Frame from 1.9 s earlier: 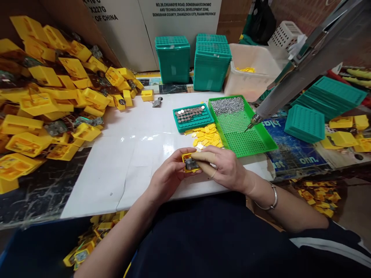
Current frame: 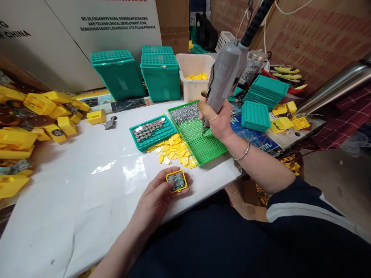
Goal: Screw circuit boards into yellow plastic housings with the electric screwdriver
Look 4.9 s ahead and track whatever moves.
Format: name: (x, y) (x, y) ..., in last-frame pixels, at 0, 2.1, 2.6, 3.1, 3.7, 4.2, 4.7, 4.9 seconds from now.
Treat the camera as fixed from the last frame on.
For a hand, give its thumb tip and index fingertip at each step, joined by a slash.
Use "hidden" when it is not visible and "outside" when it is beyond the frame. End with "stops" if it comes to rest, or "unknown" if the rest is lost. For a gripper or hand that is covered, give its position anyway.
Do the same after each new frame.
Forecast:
grey electric screwdriver: (225, 77) hidden (171, 103) (232, 89) stops
yellow plastic housing: (177, 181) (176, 181) (177, 182) (142, 191) (144, 194) (138, 192) (138, 188) (139, 189)
left hand: (176, 179)/(180, 170) (175, 180)/(179, 169) (178, 179)/(180, 170) (143, 183)/(144, 176) (132, 186)/(145, 181) (144, 197)/(138, 180) (148, 193)/(137, 176) (152, 195)/(141, 176)

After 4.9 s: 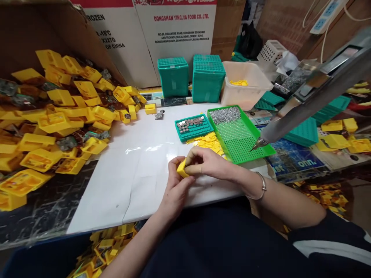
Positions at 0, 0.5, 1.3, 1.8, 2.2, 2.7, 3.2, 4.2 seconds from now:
grey electric screwdriver: (316, 93) (316, 93) (316, 93) (316, 93) (316, 93) (316, 93) (316, 93) (338, 73)
yellow plastic housing: (184, 168) (188, 173) (185, 167) (184, 171) (183, 174) (190, 171) (199, 170) (206, 174)
small yellow battery cover: hidden hidden hidden hidden hidden (198, 165) (203, 167) (206, 170)
left hand: (194, 176)/(186, 159) (188, 167)/(189, 163) (193, 172)/(187, 158) (184, 168)/(186, 163) (183, 169)/(185, 165) (190, 166)/(191, 162) (201, 170)/(200, 163) (213, 168)/(209, 167)
right hand: (185, 172)/(189, 167) (205, 116)/(205, 118) (188, 166)/(189, 168) (196, 146)/(197, 147) (200, 155)/(204, 155) (202, 166)/(199, 167) (204, 168)/(202, 165) (293, 98)/(281, 92)

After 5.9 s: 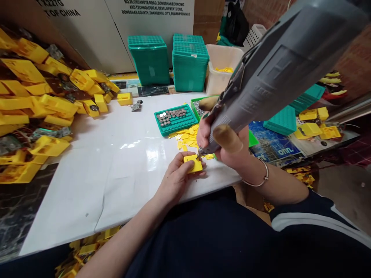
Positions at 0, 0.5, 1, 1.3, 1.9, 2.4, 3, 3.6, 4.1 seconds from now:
grey electric screwdriver: (272, 73) (249, 75) (274, 98) (269, 96) (270, 96) (268, 59) stops
yellow plastic housing: hidden hidden hidden hidden hidden (151, 172) (160, 177) (166, 181) (179, 177)
small green circuit board: hidden hidden hidden hidden hidden (160, 165) (171, 168) (174, 166) hidden
yellow housing with wired circuit board: hidden hidden hidden hidden (64, 141) (116, 131) stops
left hand: (195, 160)/(195, 155) (199, 159)/(197, 155) (108, 162)/(101, 156) (52, 146)/(35, 145) (62, 141)/(40, 141) (149, 187)/(161, 177) (148, 185)/(156, 182) (171, 193)/(167, 171) (186, 186)/(178, 171)
right hand: (216, 128)/(203, 125) (204, 123)/(197, 125) (256, 97)/(251, 94) (249, 99)/(251, 86) (246, 103)/(251, 83) unknown

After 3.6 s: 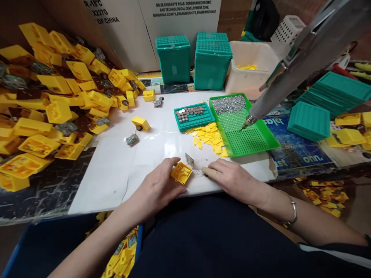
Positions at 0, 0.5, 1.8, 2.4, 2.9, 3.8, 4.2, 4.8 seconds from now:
grey electric screwdriver: (301, 66) (301, 66) (301, 66) (301, 66) (301, 66) (301, 66) (301, 66) (320, 45)
yellow plastic housing: (181, 173) (194, 170) (189, 175) (187, 158) (188, 159) (191, 162) (195, 165) (195, 163)
small green circuit board: (190, 160) hidden hidden (195, 168) (193, 166) (191, 162) (195, 165) (195, 163)
left hand: (185, 185)/(183, 163) (200, 180)/(194, 165) (197, 179)/(199, 168) (194, 161)/(189, 152) (194, 163)/(191, 153) (191, 163)/(195, 152) (193, 165)/(199, 156) (196, 160)/(198, 154)
right hand: (211, 175)/(205, 175) (203, 171)/(199, 168) (206, 168)/(192, 165) (205, 172)/(199, 170) (201, 174)/(193, 171) (191, 159)/(190, 156) (196, 164)/(196, 153) (280, 92)/(282, 71)

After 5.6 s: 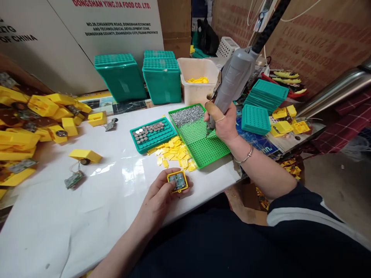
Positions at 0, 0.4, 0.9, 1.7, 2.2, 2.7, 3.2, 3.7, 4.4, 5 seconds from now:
grey electric screwdriver: (231, 83) (229, 82) (223, 98) (214, 79) (231, 69) stops
yellow plastic housing: (177, 181) (177, 181) (178, 181) (178, 180) (142, 196) (140, 199) (142, 192) (142, 192) (136, 192) (139, 191)
left hand: (178, 178)/(180, 171) (177, 178)/(181, 170) (178, 179)/(181, 171) (179, 180)/(180, 170) (143, 189)/(150, 185) (139, 200)/(142, 185) (153, 196)/(143, 178) (140, 189)/(140, 181) (144, 195)/(136, 182) (151, 194)/(144, 181)
right hand: (204, 102)/(205, 104) (204, 100)/(208, 102) (175, 151)/(173, 155) (157, 160)/(164, 151) (150, 153)/(139, 152) (141, 140)/(141, 143) (140, 188)/(141, 185) (140, 170)/(141, 166) (130, 178)/(136, 181) (136, 189)/(149, 176)

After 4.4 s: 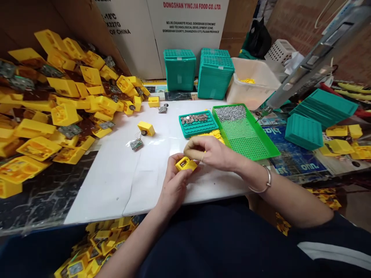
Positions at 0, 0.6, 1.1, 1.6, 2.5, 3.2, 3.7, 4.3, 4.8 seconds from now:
grey electric screwdriver: (313, 62) (313, 62) (313, 62) (313, 62) (313, 62) (313, 62) (313, 62) (313, 62) (311, 72)
yellow plastic housing: (186, 164) (187, 165) (206, 174) (246, 191) (198, 171) (199, 167) (206, 171) (212, 171) (216, 170)
small yellow battery cover: hidden hidden hidden hidden (204, 166) (207, 162) (208, 167) (212, 167) (216, 166)
right hand: (185, 152)/(188, 156) (187, 162)/(194, 156) (209, 145)/(205, 144) (207, 149)/(207, 152) (206, 168)/(206, 168) (211, 163)/(208, 163) (207, 170)/(207, 159) (271, 95)/(309, 61) (276, 88)/(267, 86)

